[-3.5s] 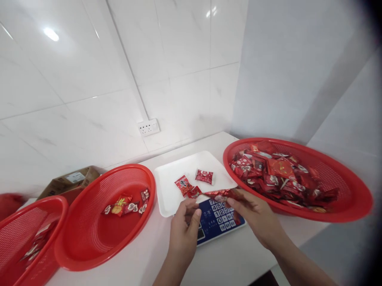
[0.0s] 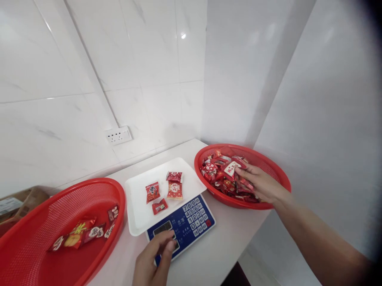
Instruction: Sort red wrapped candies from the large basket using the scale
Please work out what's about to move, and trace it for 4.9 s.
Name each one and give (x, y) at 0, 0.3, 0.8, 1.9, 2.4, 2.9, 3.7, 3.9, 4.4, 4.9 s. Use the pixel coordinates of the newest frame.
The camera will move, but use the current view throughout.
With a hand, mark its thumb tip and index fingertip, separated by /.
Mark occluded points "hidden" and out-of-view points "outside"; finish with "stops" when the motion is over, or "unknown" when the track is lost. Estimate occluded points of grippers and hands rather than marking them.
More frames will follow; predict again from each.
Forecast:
red candy with white label: (233, 168) (189, 216) (171, 226) (172, 225) (171, 225) (140, 210) (144, 213) stops
dark red candy with black label: (245, 185) (214, 237) (202, 240) (201, 248) (201, 246) (190, 222) (178, 214) (178, 219) (167, 217) (176, 217)
left hand: (175, 238)/(176, 230) (183, 223)/(188, 214) (168, 225)/(170, 231) (172, 223)/(172, 218) (165, 220)/(172, 222) (137, 213)/(135, 210) (175, 220)/(174, 212) (173, 224)/(172, 216) (167, 217)/(165, 208) (175, 217)/(174, 205)
right hand: (232, 168)/(226, 167) (194, 214)/(185, 206) (180, 215)/(185, 223) (180, 225)/(187, 232) (179, 224)/(185, 230) (188, 207)/(185, 204) (182, 217)/(181, 204) (182, 220)/(182, 215) (187, 223)/(180, 228) (180, 216)/(181, 210)

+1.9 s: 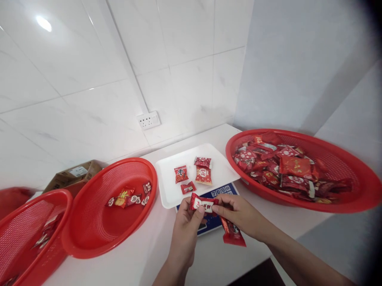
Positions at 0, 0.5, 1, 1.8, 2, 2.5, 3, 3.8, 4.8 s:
red candy with white label: (204, 205) (203, 204) (172, 187) (176, 190) (176, 190) (176, 190) (176, 190) hidden (178, 190)
dark red candy with black label: (233, 232) (232, 230) (220, 206) (208, 197) (208, 201) (196, 198) (206, 199) hidden (191, 175)
left hand: (202, 203)/(202, 199) (195, 200)/(202, 203) (168, 189)/(166, 187) (206, 201)/(203, 193) (204, 204)/(202, 198) (198, 197)/(195, 189) (205, 198)/(204, 188) (208, 180)/(205, 167) (175, 200)/(176, 194)
right hand: (210, 206)/(217, 214) (209, 205)/(215, 212) (220, 192)/(216, 189) (213, 199)/(212, 187) (213, 202)/(212, 197) (219, 206)/(210, 209) (211, 198)/(210, 193) (229, 206)/(222, 198) (225, 220)/(218, 217)

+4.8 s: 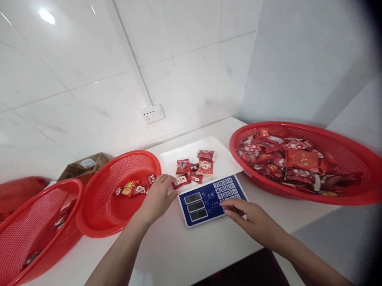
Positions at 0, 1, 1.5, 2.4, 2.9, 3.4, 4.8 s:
red candy with white label: (181, 180) (201, 223) (210, 235) (184, 178) stops
crimson candy packet with white pattern: (206, 155) (206, 155) (206, 155) (204, 154) (208, 149) (199, 162) (207, 221)
left hand: (177, 189)/(179, 184) (193, 229)/(197, 219) (214, 236)/(212, 234) (180, 177)/(177, 170) (175, 191)/(174, 183) (172, 199)/(170, 190) (199, 221)/(197, 212)
right hand: (225, 209)/(219, 207) (219, 223)/(208, 209) (214, 235)/(208, 231) (205, 156)/(204, 152) (207, 153)/(205, 147) (202, 169)/(196, 160) (214, 229)/(201, 211)

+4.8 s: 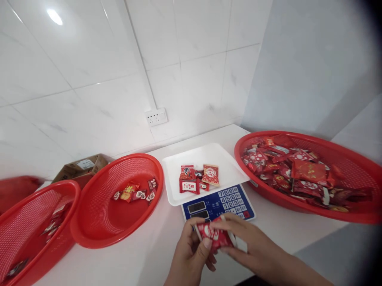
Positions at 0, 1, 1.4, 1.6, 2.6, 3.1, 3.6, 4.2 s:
orange-red candy packet with gold edges: (211, 175) (211, 175) (211, 175) (211, 175) (213, 174) (228, 259) (221, 255) (223, 219)
crimson candy packet with white pattern: (215, 234) (200, 167) stops
left hand: (207, 235)/(203, 223) (197, 249)/(199, 237) (204, 251)/(204, 246) (211, 253)/(211, 247) (206, 252)/(207, 245) (213, 251)/(224, 251) (216, 254)/(208, 254) (199, 237)/(201, 232)
right hand: (223, 244)/(208, 223) (206, 165)/(202, 163) (228, 189)/(222, 184) (223, 187)/(219, 183) (225, 178)/(218, 179) (240, 238)/(234, 243) (227, 258)/(215, 245) (231, 215)/(224, 202)

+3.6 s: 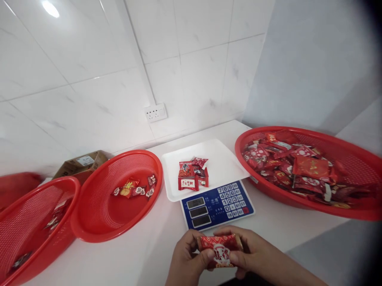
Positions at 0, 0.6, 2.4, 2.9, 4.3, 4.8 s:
orange-red candy packet with gold edges: (219, 250) (222, 214) (211, 173) stops
crimson candy packet with white pattern: (200, 163) (200, 163) (201, 154) (217, 255) (203, 157) (197, 164)
left hand: (214, 249)/(206, 249) (197, 232)/(199, 227) unknown
right hand: (225, 252)/(213, 240) (230, 211)/(223, 198) (205, 159)/(201, 153) (223, 268)/(210, 239) (204, 158)/(202, 156) (194, 157)/(193, 156)

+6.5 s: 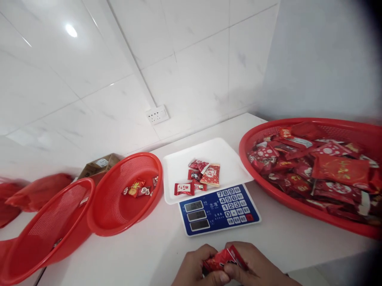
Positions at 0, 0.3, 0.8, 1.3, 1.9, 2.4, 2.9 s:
red candy packet with black character: (224, 261) (203, 239) (176, 170) (180, 174) (178, 176) (179, 174) (183, 175)
left hand: (229, 275)/(224, 271) (207, 243)/(204, 233) (177, 168)/(174, 166) (178, 171)/(175, 164) (185, 191)/(185, 174) (180, 195)/(186, 173) (187, 191)/(185, 167)
right hand: (220, 262)/(230, 275) (230, 252)/(220, 252) unknown

